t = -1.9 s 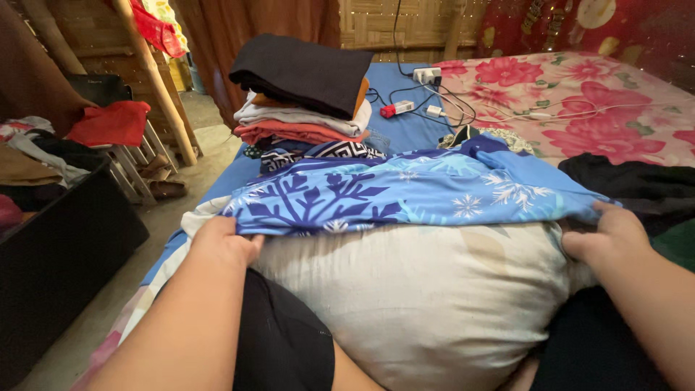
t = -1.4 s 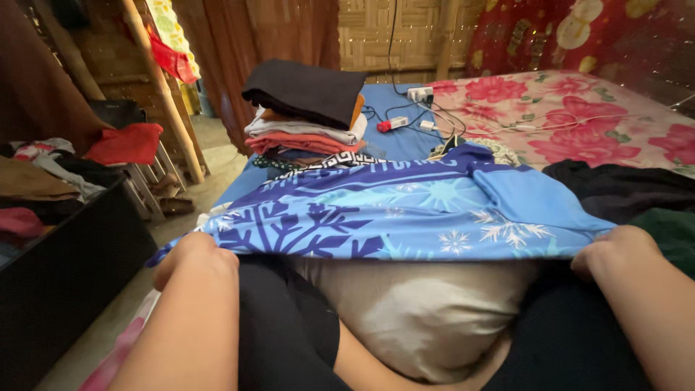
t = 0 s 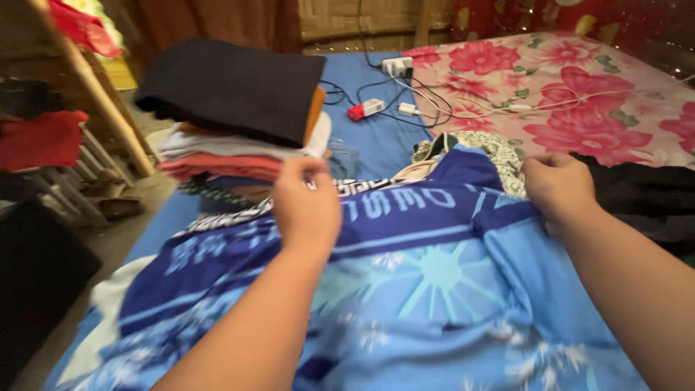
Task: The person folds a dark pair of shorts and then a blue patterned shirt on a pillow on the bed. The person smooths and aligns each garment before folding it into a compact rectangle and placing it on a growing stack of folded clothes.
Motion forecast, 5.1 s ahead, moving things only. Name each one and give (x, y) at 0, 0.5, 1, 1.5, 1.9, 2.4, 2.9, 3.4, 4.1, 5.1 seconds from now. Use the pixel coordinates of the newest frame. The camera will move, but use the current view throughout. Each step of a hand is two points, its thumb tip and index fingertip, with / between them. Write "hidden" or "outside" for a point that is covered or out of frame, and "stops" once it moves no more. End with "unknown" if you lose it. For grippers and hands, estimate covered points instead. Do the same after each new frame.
blue snowflake-patterned shirt: (369, 288) (420, 277) (426, 260) (425, 255) (423, 260) (413, 257) (386, 280) (332, 286) (305, 290) (337, 293)
left hand: (321, 170)/(319, 165) (448, 169)/(436, 169) (481, 132)/(469, 139) (462, 126)/(463, 119) (444, 118)/(429, 106) (444, 125)/(435, 101) (413, 194)/(419, 188) (269, 200)/(270, 197) (230, 200)/(226, 196) (154, 209)/(160, 212)
right hand: (526, 164)/(523, 164) (479, 172)/(477, 163) (481, 129)/(466, 134) (490, 130)/(460, 147) (515, 129)/(520, 101) (546, 135)/(535, 112) (556, 182)/(548, 176) (411, 181)/(401, 175) (362, 184)/(359, 169) (468, 198)/(446, 191)

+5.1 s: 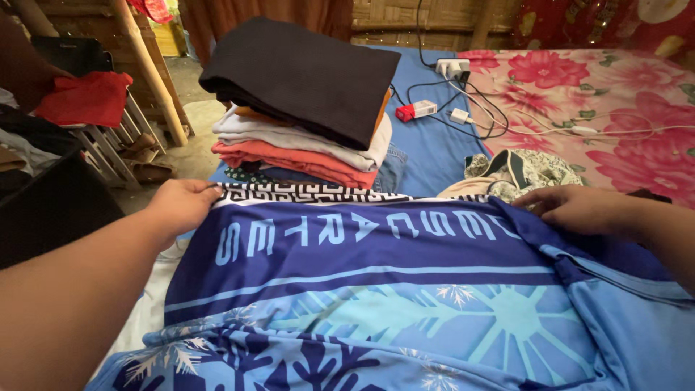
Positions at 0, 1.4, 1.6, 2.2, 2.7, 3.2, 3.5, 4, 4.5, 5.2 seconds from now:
blue snowflake-patterned shirt: (386, 299) (415, 315) (411, 320) (426, 323) (417, 318) (417, 319) (416, 325) (411, 321) (410, 318) (410, 330)
left hand: (221, 190)/(224, 193) (84, 334)/(105, 327) (65, 347)/(77, 334) (215, 344)/(201, 321) (164, 315)/(115, 330) (80, 298)/(70, 301) outside/(56, 372) (179, 274)/(149, 286) (147, 292)/(104, 308) (138, 297)/(107, 318)
right hand: (541, 224)/(514, 213) outside/(692, 334) outside outside outside outside outside outside/(693, 345) outside/(692, 276) outside/(692, 311)

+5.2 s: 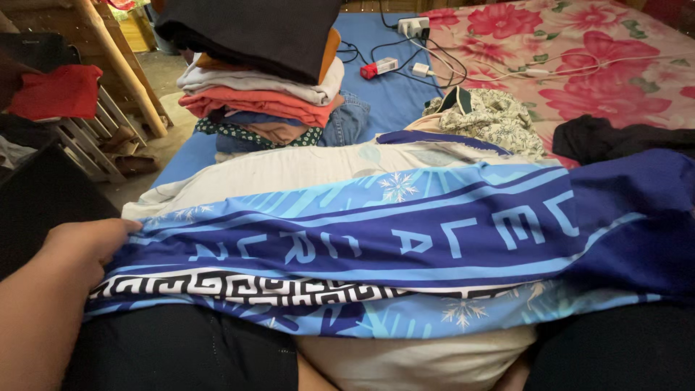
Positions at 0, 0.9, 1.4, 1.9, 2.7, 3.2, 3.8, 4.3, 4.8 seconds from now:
blue snowflake-patterned shirt: (386, 250) (380, 246) (366, 237) (373, 242) (375, 223) (387, 224) stops
left hand: (141, 225)/(117, 246) (108, 218)/(104, 229) (113, 245)/(94, 252) (90, 255)/(61, 235) (193, 284)/(180, 266) (116, 266)/(120, 254) (99, 287)/(77, 272) (375, 264)/(371, 254) (555, 315)/(617, 246)
right hand: (637, 185)/(634, 207) (661, 184)/(648, 222) (585, 176)/(579, 155) (595, 205)/(594, 186) (400, 300)/(396, 270) (277, 284)/(281, 276) (304, 338)/(289, 311) (553, 263)/(565, 227) (647, 277)/(627, 277)

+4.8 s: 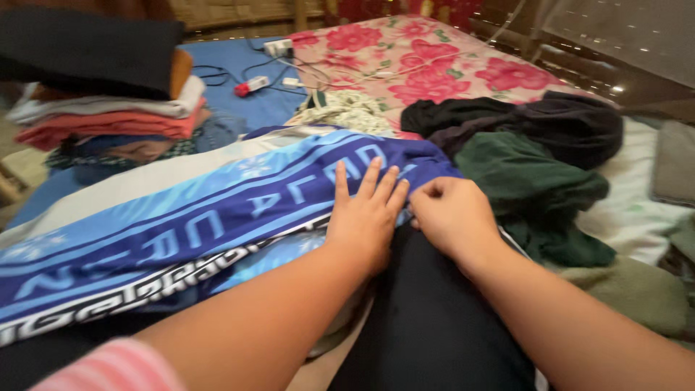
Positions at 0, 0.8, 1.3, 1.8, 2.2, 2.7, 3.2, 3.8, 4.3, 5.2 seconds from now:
blue snowflake-patterned shirt: (244, 217) (235, 222) (249, 221) (259, 217) (254, 213) (252, 217) (241, 192) (256, 181) (267, 184) (249, 174)
left hand: (382, 244)/(402, 181) (410, 179)/(405, 167) (329, 245)/(336, 246) (196, 290)/(208, 280) (100, 320)/(128, 294) (81, 259)/(122, 224) outside/(10, 156) outside outside (141, 234)/(112, 216)
right hand: (419, 195)/(415, 201) (428, 188)/(383, 176) (454, 153)/(436, 137) (453, 144)/(422, 125) (399, 168)/(412, 152) (428, 145)/(407, 135) (440, 134)/(410, 116) (454, 151)/(424, 127) (452, 157)/(429, 130) (458, 164)/(458, 167)

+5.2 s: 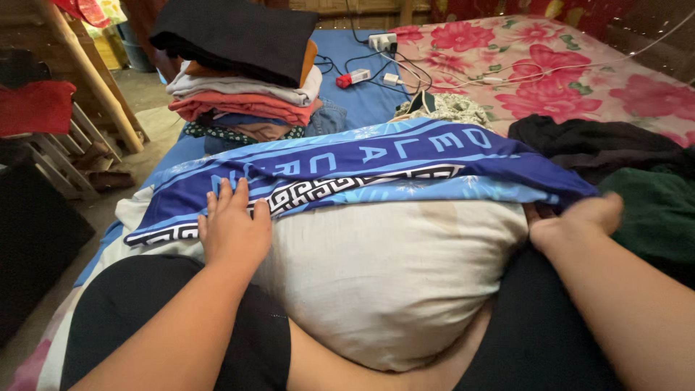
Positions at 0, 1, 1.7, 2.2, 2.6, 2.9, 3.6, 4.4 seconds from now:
blue snowflake-patterned shirt: (364, 163) (348, 161) (347, 164) (344, 161) (355, 159) (361, 161) (355, 160) (355, 158)
left hand: (262, 202)/(240, 179) (266, 222)/(258, 219) (165, 230)/(134, 226) (177, 219)/(171, 203) (319, 202)/(316, 195) (318, 192)/(318, 187) (313, 199)/(312, 193) (348, 212)/(337, 194)
right hand: (605, 193)/(597, 196) (361, 168)/(369, 166) (364, 168)/(369, 167) (382, 189)/(387, 173) (397, 185)/(398, 174) (409, 181)/(412, 175) (384, 190)/(380, 179) (414, 190)/(416, 183)

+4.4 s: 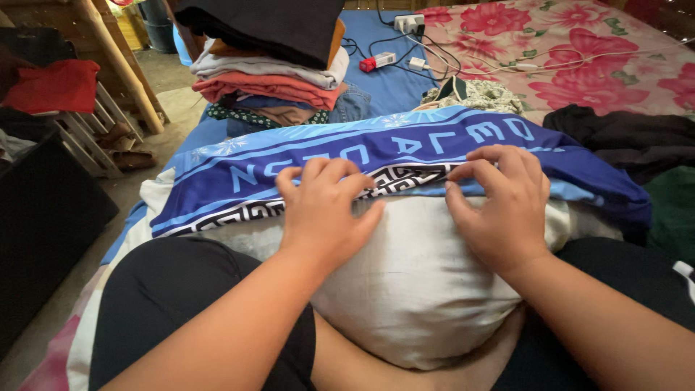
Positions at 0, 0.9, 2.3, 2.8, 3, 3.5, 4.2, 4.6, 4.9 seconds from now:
blue snowflake-patterned shirt: (391, 152) (393, 153) (376, 160) (381, 160) (383, 158) (381, 160) (387, 164) (378, 172) (372, 166)
left hand: (380, 209)/(370, 190) (375, 202)/(379, 195) (215, 217)/(220, 219) (187, 225)/(147, 228) (173, 232)/(122, 238) (313, 163)/(284, 125) (392, 187)/(362, 157) (376, 193)/(348, 163) (475, 219)/(477, 157)
right hand: (451, 189)/(455, 182) (451, 198)/(455, 190) (395, 192)/(383, 165) (368, 215)/(359, 185) (369, 219)/(361, 186) (389, 239)/(378, 214) (536, 184)/(536, 167) (559, 185)/(560, 179) (595, 199)/(576, 198)

